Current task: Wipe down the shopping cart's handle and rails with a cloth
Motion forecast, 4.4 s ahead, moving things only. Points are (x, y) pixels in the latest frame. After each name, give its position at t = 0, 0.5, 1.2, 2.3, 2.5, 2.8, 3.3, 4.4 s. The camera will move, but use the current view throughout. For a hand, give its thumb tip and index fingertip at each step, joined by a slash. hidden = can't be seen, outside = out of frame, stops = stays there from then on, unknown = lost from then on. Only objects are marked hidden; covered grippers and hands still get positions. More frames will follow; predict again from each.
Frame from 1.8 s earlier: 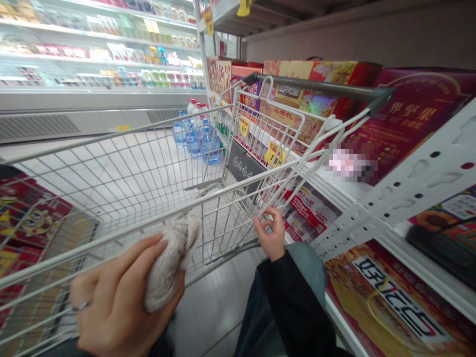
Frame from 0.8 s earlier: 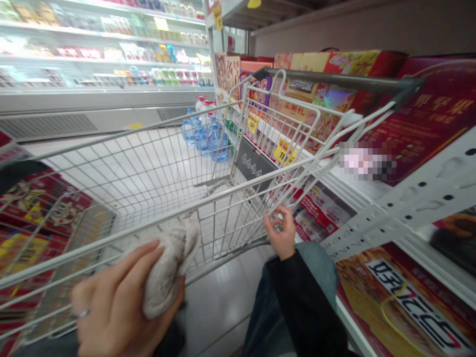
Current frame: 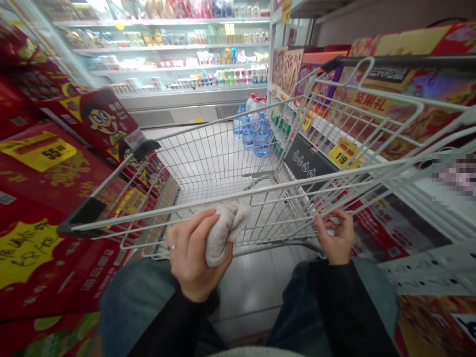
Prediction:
light grey cloth: (225, 231) (213, 234) (194, 236) (128, 249) (152, 249) (139, 249) (137, 253) (39, 241)
left hand: (227, 234)/(218, 218) (215, 238)/(203, 225) (196, 239)/(177, 227) (156, 243)/(120, 237) (163, 245)/(133, 238) (154, 244)/(121, 237) (151, 249)/(116, 243) (81, 232)/(25, 229)

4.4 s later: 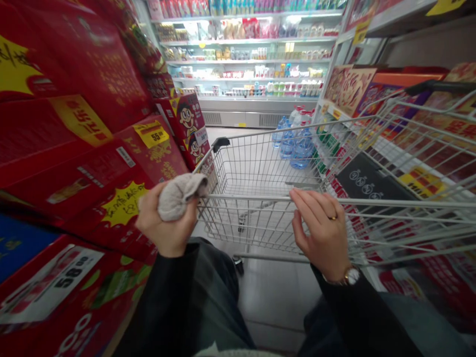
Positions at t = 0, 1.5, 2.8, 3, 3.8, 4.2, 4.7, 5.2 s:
light grey cloth: (179, 195) (261, 193) (324, 195) (328, 195) (321, 191) (378, 194) (424, 194) (465, 192)
left hand: (198, 196)/(175, 184) (244, 214)/(231, 184) unknown
right hand: (300, 214)/(290, 193) (255, 199)/(256, 180) (324, 201)/(320, 181) (327, 203)/(325, 179) (321, 204)/(312, 187) (379, 204)/(374, 187) (420, 201)/(420, 186) (469, 202)/(466, 184)

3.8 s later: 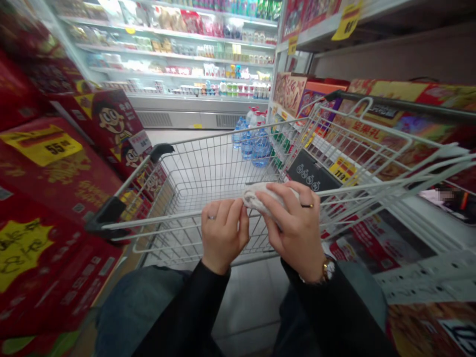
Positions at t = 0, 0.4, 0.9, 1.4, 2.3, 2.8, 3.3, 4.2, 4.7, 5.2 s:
light grey cloth: (264, 197) (309, 192) (339, 187) (362, 181) (341, 186) (302, 194) (299, 194) (192, 219) (142, 227) (155, 250)
left hand: (242, 211)/(245, 202) (242, 207)/(245, 208) (258, 213)/(257, 199) (258, 215)/(254, 199) (260, 213)/(255, 197) (234, 221)/(233, 199) (166, 223)/(164, 204) (109, 243)/(94, 218) (75, 259)/(88, 225) (62, 267)/(88, 227)
right hand: (266, 210)/(255, 195) (311, 201)/(306, 187) (337, 193)/(336, 180) (365, 188)/(362, 175) (345, 195)/(341, 180) (307, 205)/(301, 187) (303, 205)/(298, 188) (199, 235)/(186, 214) (138, 244)/(129, 222) (153, 271)/(138, 267)

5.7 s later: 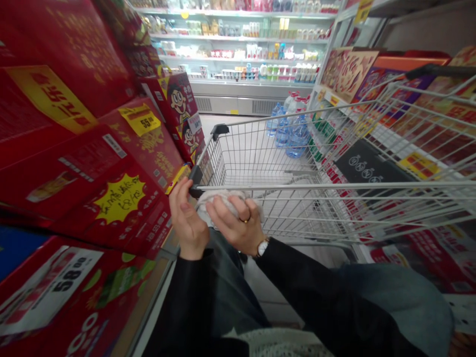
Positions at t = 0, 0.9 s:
light grey cloth: (221, 206) (267, 197)
left hand: (184, 205)/(192, 181) (198, 198)/(195, 177)
right hand: (215, 222)/(203, 214) (256, 210)/(251, 205)

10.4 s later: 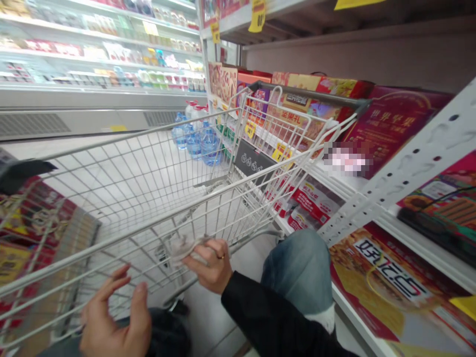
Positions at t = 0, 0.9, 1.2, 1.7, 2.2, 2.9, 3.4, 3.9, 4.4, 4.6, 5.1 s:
light grey cloth: (187, 248) (196, 249) (140, 281) (43, 335) (46, 335) (87, 317) (137, 289) (157, 288) (178, 276) (183, 272) (198, 259)
left hand: (148, 284)/(128, 274) (95, 331)/(71, 335) (70, 342)/(58, 327) outside outside outside/(27, 351) outside/(30, 351) (96, 337)/(80, 332) (155, 307)/(149, 294) (160, 305)/(154, 291) (177, 293)/(172, 278)
right hand: (198, 262)/(180, 261) (206, 263)/(186, 262) (143, 301)/(116, 307) outside outside (100, 339)/(75, 341) (138, 312)/(121, 314) (160, 302)/(145, 303) (180, 288)/(170, 286) (186, 283)/(174, 283) (202, 270)/(191, 271)

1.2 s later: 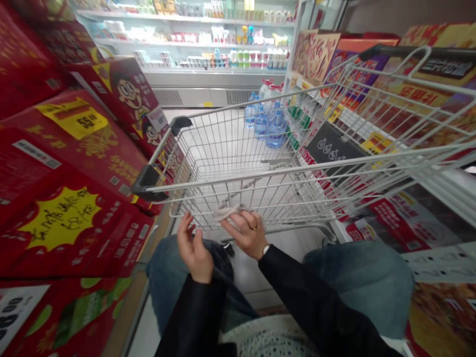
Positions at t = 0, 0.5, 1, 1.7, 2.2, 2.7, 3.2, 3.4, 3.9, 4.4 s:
light grey cloth: (231, 213) (187, 219) (188, 219) (199, 221) (226, 219) (236, 224) (250, 223) (254, 222) (265, 218) (280, 215)
left hand: (199, 229)/(193, 218) (175, 234)/(165, 225) (173, 235)/(174, 226) (178, 232)/(178, 223) (180, 231)/(179, 224) (207, 234)/(199, 227) (236, 236)/(232, 225) (239, 236)/(235, 225) (250, 234)/(246, 222) (260, 234)/(256, 221)
right hand: (232, 227)/(219, 223) (190, 238)/(183, 232) (181, 236)/(176, 227) (204, 237)/(194, 231) (225, 233)/(217, 229) (237, 234)/(229, 230) (250, 232)/(243, 227) (255, 231)/(247, 226) (267, 228)/(260, 224) (282, 224)/(274, 220)

